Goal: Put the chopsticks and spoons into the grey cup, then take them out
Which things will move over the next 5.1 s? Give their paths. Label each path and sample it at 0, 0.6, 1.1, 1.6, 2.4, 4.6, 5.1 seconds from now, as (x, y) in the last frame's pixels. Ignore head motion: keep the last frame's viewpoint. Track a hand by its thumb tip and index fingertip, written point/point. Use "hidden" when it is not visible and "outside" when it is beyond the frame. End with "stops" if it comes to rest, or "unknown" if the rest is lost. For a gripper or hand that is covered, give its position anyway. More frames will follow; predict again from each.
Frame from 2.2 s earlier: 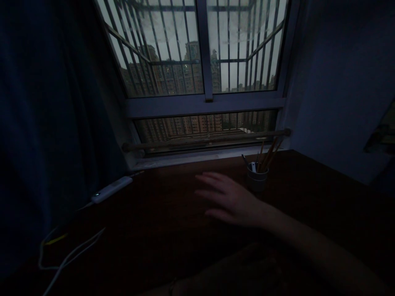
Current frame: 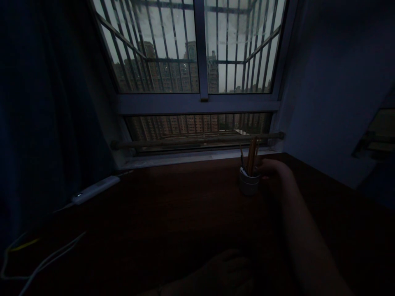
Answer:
grey cup: (249, 181) (250, 182) (246, 183) (225, 208) (195, 227) (196, 227) (197, 217)
bunch of wooden chopsticks: (252, 156) (251, 157) (243, 155) (212, 175) (146, 207) (83, 246) (81, 246)
large metal spoon: (242, 160) (242, 161) (234, 160) (206, 186) hidden (190, 206) (192, 199)
left hand: (251, 294)/(254, 284) outside/(251, 285) (248, 293)/(249, 279) (195, 166)/(196, 154) (196, 160)/(201, 168) (138, 191)/(136, 195) (140, 193)/(136, 194)
right hand: (256, 173)/(256, 173) (257, 174)/(256, 175) (254, 170)/(253, 174) (228, 185)/(230, 190) (207, 203)/(207, 207) (212, 202)/(212, 207) (214, 196)/(215, 198)

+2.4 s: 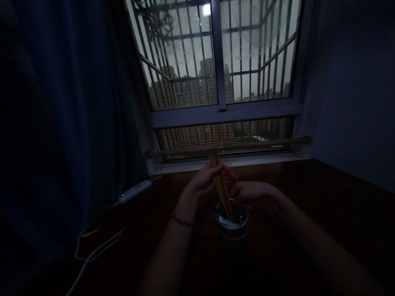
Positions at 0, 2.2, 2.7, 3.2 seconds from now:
grey cup: (233, 222) (235, 222) (234, 214) (230, 199)
bunch of wooden chopsticks: (221, 187) (146, 229) (148, 228) (158, 222)
large metal spoon: hidden (220, 207) (222, 201) (222, 180)
left hand: (225, 164)/(229, 171) (169, 193)/(167, 197) (170, 196)/(167, 196) unknown
right hand: (235, 206)/(235, 210) (240, 206)/(240, 210) (241, 199)/(242, 202) (239, 188)/(241, 192)

